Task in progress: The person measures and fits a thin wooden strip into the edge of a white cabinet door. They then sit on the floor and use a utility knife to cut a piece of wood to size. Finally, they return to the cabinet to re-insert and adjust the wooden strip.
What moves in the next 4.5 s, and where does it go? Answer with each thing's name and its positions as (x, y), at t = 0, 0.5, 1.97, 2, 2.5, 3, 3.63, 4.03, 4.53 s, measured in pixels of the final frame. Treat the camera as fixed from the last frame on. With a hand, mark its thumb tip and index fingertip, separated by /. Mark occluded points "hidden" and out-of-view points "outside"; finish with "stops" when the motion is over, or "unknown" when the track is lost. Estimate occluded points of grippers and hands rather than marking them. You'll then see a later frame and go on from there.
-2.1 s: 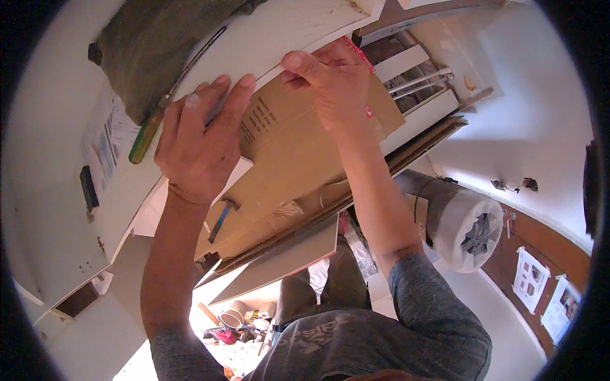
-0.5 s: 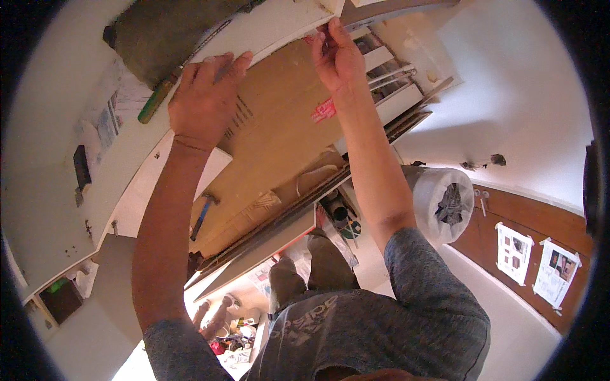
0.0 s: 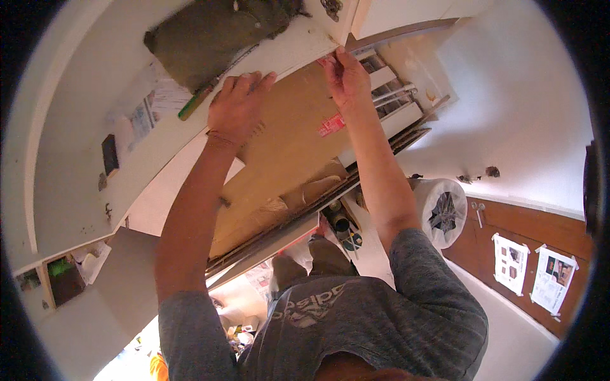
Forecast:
thin white wooden edging strip: (234, 103) (222, 106) (216, 90) (218, 88) (202, 76) (215, 92) (195, 129) (190, 140) (213, 139)
left hand: (256, 94)/(272, 77) (283, 88)/(285, 62) (124, 208)/(124, 204) (124, 206)/(124, 203) (121, 194)/(125, 194) (125, 195)/(128, 194) (126, 200)/(128, 197) (142, 193)/(151, 196) (203, 138)/(210, 135)
right hand: (341, 50)/(340, 52) (349, 37)/(348, 37) (378, 7)/(374, 10) (379, 5)/(375, 9) outside (376, 18)/(378, 16) (389, 86)/(391, 87) (389, 124)/(388, 121) (408, 149)/(407, 148)

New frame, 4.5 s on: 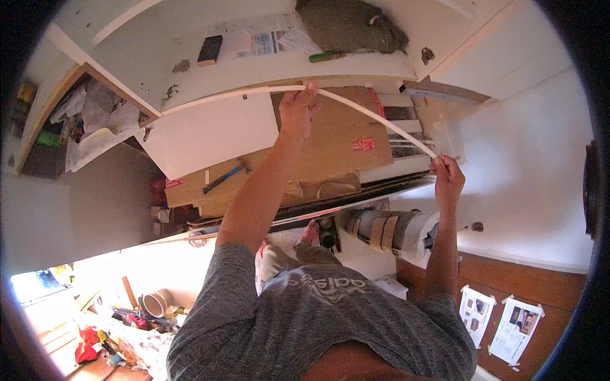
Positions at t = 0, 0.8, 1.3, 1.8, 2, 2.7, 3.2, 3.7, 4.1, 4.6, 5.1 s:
thin white wooden edging strip: (313, 90) (279, 174) (245, 150) (268, 128) (291, 91) (324, 82) (320, 80) (319, 79) (316, 78) (339, 74) (340, 73)
left hand: (306, 85)/(308, 88) (229, 156)/(239, 148) (237, 158)/(241, 150) (246, 134)/(249, 130) (257, 108)/(259, 100) (303, 86)/(312, 79) (301, 85)/(309, 78) (305, 85)/(314, 77) (300, 83)/(306, 76) (284, 78)/(288, 71) (279, 79)/(282, 70)
right hand: (438, 158)/(436, 159) (435, 236)/(433, 230) (336, 168)/(326, 163) (367, 101)/(365, 102) (384, 89)/(379, 89) (404, 76)/(401, 78) (400, 76)/(398, 78) (409, 79)/(405, 79) (409, 79)/(408, 81) (404, 80)/(399, 74) (405, 74)/(399, 74)

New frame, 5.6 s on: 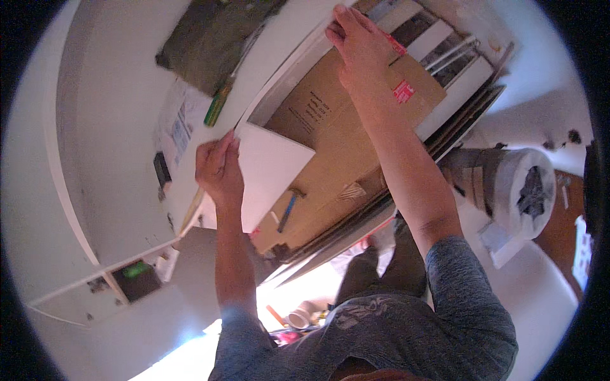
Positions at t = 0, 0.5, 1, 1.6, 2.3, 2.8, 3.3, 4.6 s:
thin white wooden edging strip: (242, 122) (238, 134) (215, 165) (198, 195) (195, 207) stops
left hand: (235, 143)/(231, 132) (238, 142)/(234, 134) (205, 189)/(201, 187) (195, 205)/(190, 204) (183, 222)/(172, 227) (181, 226)/(184, 219) (179, 233)/(185, 226) (177, 230)/(183, 224)
right hand: (338, 12)/(340, 15) (321, 32)/(313, 32) (294, 58)/(286, 76) (209, 182)/(197, 182) (207, 179)/(196, 187) (205, 171)/(196, 175) (208, 168)/(199, 173) (208, 174)/(197, 179)

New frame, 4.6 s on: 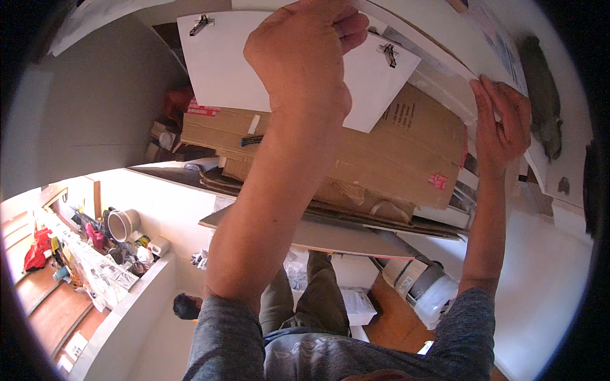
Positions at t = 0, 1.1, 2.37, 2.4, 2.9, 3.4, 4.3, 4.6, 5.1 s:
thin white wooden edging strip: (448, 59) (457, 66) (465, 75) (466, 76) (472, 91) (482, 96) (483, 104) (485, 104) (492, 108)
left hand: outside outside/(354, 10) (388, 16)/(390, 29) (388, 16)/(390, 29) (417, 31)/(410, 43) (411, 51)/(392, 37) (325, 1)/(326, 1) (319, 6)/outside (332, 19)/(332, 20)
right hand: (477, 90)/(483, 80) (470, 85)/(478, 76) (436, 54)/(468, 58) (436, 53)/(469, 58) (458, 75)/(476, 77) (506, 125)/(519, 126) (472, 223)/(480, 214) (389, 294)/(394, 292) (360, 294)/(363, 291)

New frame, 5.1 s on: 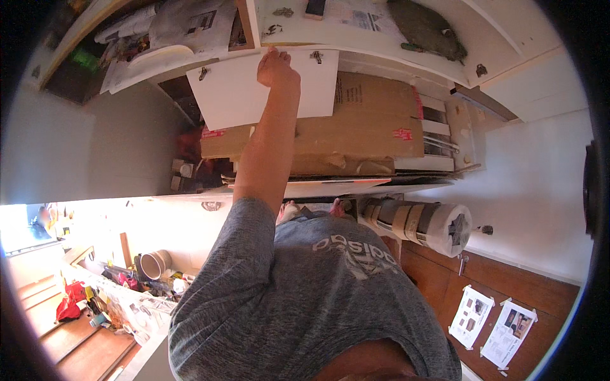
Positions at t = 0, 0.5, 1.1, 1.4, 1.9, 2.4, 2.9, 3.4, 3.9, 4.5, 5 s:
thin white wooden edging strip: (376, 54) (367, 54) (322, 48) (314, 48) (316, 48) (355, 57) (378, 90) (372, 118) (374, 136) (318, 222) (181, 306)
left hand: (273, 52)/(273, 53) (273, 44)/(274, 41) (272, 43)/(274, 44) (273, 40)/(276, 43) (268, 42)/(274, 45) (251, 51)/(256, 52) (253, 109)/(259, 104) (296, 176)/(291, 170) (302, 191)/(301, 185) (243, 297)/(243, 289) outside
right hand: (373, 242)/(375, 239) (380, 243)/(384, 241) (369, 250)/(372, 249) (363, 254)/(368, 253) (361, 247)/(365, 247) (366, 221)/(368, 222) (457, 86)/(451, 89) (452, 78)/(446, 80) (437, 84)/(435, 85) (365, 145)/(360, 143) (234, 217)/(239, 219)

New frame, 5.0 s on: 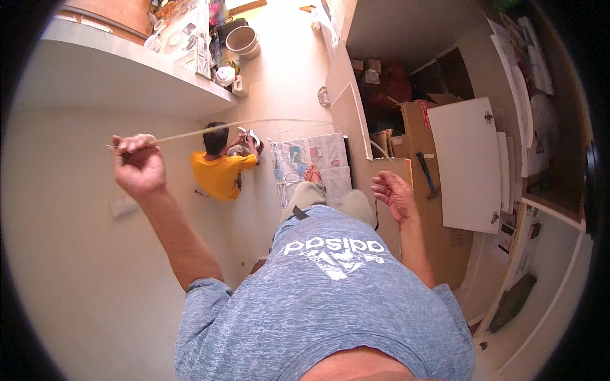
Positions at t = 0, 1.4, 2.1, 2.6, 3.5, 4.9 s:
thin white wooden edging strip: (272, 120) (245, 14) (243, 45) (234, 10) outside outside
left hand: (111, 145)/(114, 139) outside (233, 27)/(232, 27) outside/(220, 0) outside outside
right hand: (389, 175)/(382, 177) (436, 63)/(440, 64) (320, 61)/(323, 62) (289, 2)/(292, 3) outside outside

